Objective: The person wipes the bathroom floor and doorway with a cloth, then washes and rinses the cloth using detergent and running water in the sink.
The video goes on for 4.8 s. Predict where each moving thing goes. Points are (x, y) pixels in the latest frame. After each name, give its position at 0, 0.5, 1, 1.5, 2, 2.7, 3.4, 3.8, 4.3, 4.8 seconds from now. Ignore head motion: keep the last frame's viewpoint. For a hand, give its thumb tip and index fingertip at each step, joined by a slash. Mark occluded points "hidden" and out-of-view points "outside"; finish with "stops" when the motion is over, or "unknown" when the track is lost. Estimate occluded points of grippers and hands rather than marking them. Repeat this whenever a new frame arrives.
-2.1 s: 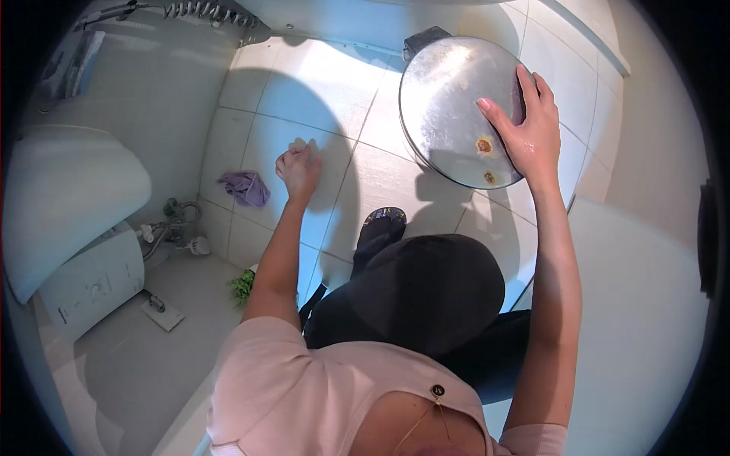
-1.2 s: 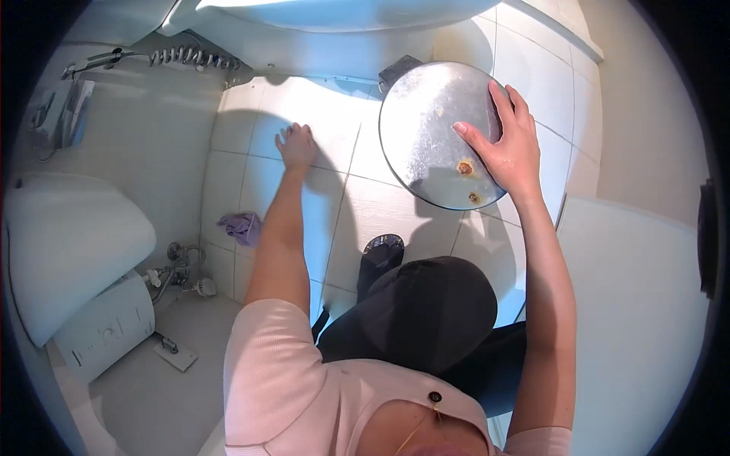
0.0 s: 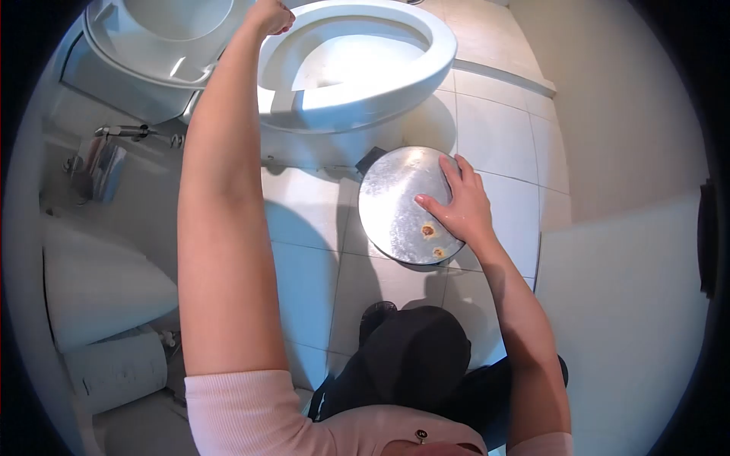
purple cloth: (257, 296) (257, 296) (244, 303) (286, 242) (248, 363) (230, 323) (278, 201) (228, 215) (234, 208) (234, 208)
left hand: (291, 19)/(279, 19) (297, 45)/(270, 4) (259, 292)/(237, 299) (285, 260)/(283, 248) (244, 352)/(235, 359) (228, 312)/(220, 318) (263, 198)/(264, 193) (233, 177)/(232, 175) (219, 148)/(211, 149) (299, 165)/(298, 162)
right hand: (422, 199)/(447, 159) (419, 199)/(443, 160) (406, 195)/(423, 154) (397, 190)/(410, 153) (407, 190)/(420, 157) (396, 191)/(414, 150) (396, 191)/(414, 144) (399, 194)/(412, 142) (394, 190)/(413, 143) (394, 187)/(415, 146)

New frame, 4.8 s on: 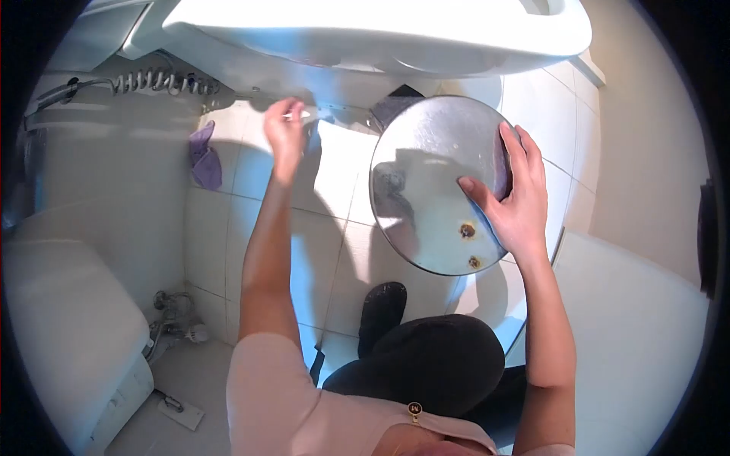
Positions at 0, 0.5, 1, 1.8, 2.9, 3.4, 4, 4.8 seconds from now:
purple cloth: (205, 160) (205, 160) (205, 160) (205, 160) (203, 122) (291, 136) (301, 107) (290, 122)
left hand: (298, 105)/(297, 101) (315, 114)/(314, 114) (302, 267)/(303, 264) (396, 340)/(402, 301) (200, 126)/(193, 122) (290, 137)/(299, 132) (319, 107)/(295, 97) (291, 115)/(277, 105)
right hand: (465, 183)/(505, 129) (470, 179)/(511, 132) (523, 228)/(535, 184) (428, 346)/(422, 340) outside outside outside outside

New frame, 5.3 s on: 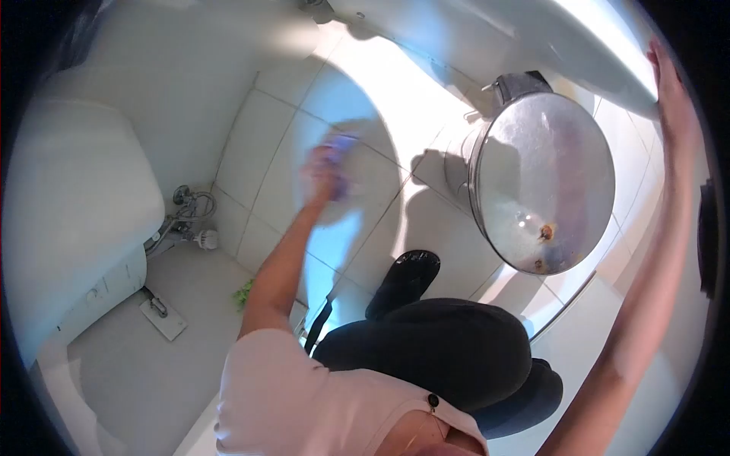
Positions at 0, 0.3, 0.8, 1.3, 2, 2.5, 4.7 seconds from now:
purple cloth: (335, 160) (245, 181) (417, 166) (275, 235) (366, 209) (441, 247) (584, 274)
round steel pedal bin: (534, 180) (534, 180) (534, 180) (534, 180) (534, 180) (474, 144) (287, 77)
left hand: (330, 163)/(333, 154) (241, 170)/(224, 167) (405, 173)/(418, 164) (273, 228)/(263, 220) (356, 209)/(365, 203) (432, 232)/(450, 228) (574, 256)/(584, 258)

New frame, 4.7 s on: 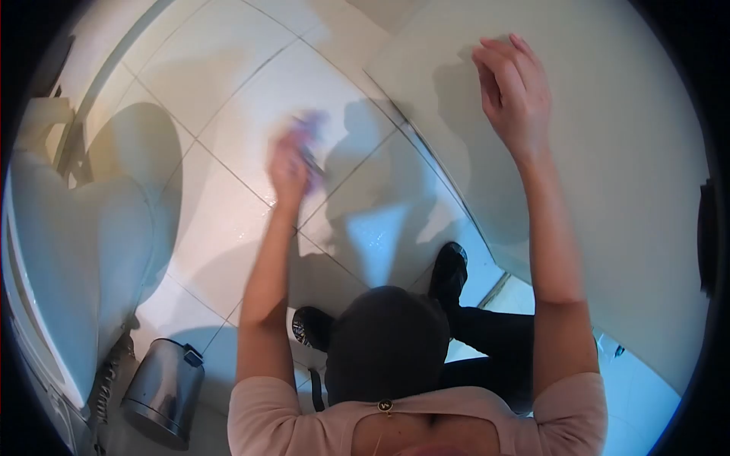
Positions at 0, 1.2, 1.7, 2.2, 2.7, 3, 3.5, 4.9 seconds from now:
purple cloth: (308, 146) (423, 266) (316, 372) (300, 314) (322, 386) (314, 360) (444, 305) (471, 249)
left hand: (298, 149)/(300, 132) (414, 279)/(426, 269) (300, 379)/(290, 376) (311, 318)/(307, 310) (323, 390)/(312, 389) (323, 360)/(314, 358) (436, 308)/(437, 300) (467, 259)/(473, 255)
right hand: (488, 64)/(481, 54) (638, 151)/(638, 142) (606, 210)/(594, 181) (528, 318)/(527, 306) (565, 363)/(561, 360) (580, 352)/(575, 349) (581, 364)/(578, 361) (607, 368)/(607, 365)

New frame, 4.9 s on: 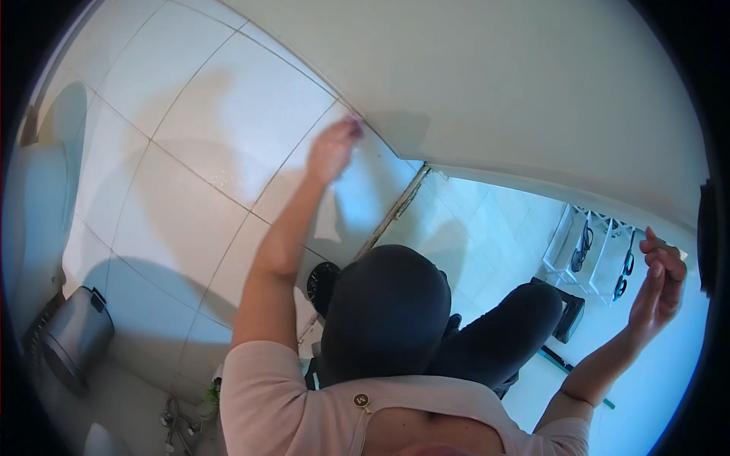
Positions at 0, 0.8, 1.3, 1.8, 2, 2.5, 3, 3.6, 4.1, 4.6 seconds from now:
purple cloth: (354, 128) (366, 208) (484, 285) (488, 295) (424, 291) (276, 324) (296, 292) (311, 217) (417, 183) (385, 228)
left hand: (351, 142)/(359, 135) (361, 220)/(368, 215) (502, 270)/(494, 261) (507, 275)/(505, 271) (423, 285)/(423, 272) (274, 315)/(262, 314) (294, 297)/(280, 293) (321, 217)/(305, 205) (412, 190)/(423, 179) (377, 242)/(386, 229)
right hand: (653, 267)/(650, 259) (565, 281)/(563, 278) (532, 280)/(526, 282) (515, 285)/(514, 281) (525, 286)/(521, 286) (535, 271)/(533, 272) (548, 269)/(545, 271) (555, 283)/(553, 285) stops

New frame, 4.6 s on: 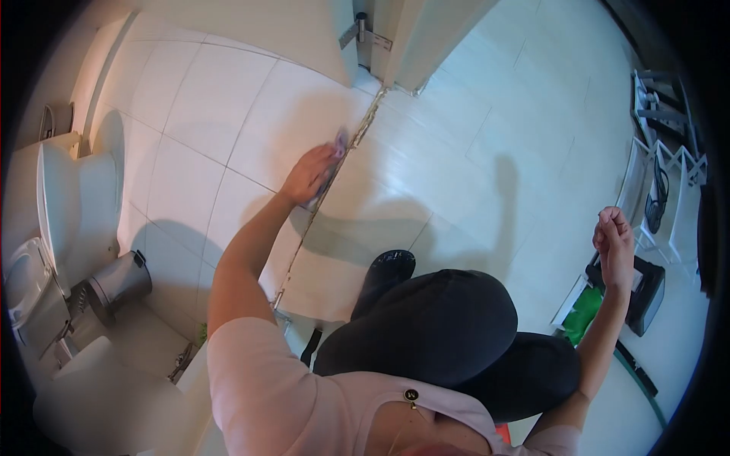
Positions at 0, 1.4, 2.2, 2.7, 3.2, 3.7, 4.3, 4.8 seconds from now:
purple cloth: (334, 157) (237, 97) (249, 235) (512, 155) (597, 379) (592, 414) (578, 418) (532, 391)
black plastic garbage bag: hidden (545, 372) (545, 372) (545, 372) (545, 372) (545, 372) (534, 383) (533, 366)
left hand: (327, 173)/(336, 158) (233, 93)/(229, 81) (247, 233)/(242, 225) (501, 162)/(508, 151) (607, 376)/(606, 381) (602, 406)/(599, 411) (584, 416)/(581, 420) (537, 390)/(534, 392)
right hand: (604, 212)/(602, 218) (632, 302)/(629, 304) (584, 370)/(582, 368) outside/(515, 455) outside (561, 394)/(563, 394) (535, 413)/(537, 412) (533, 400)/(534, 399)

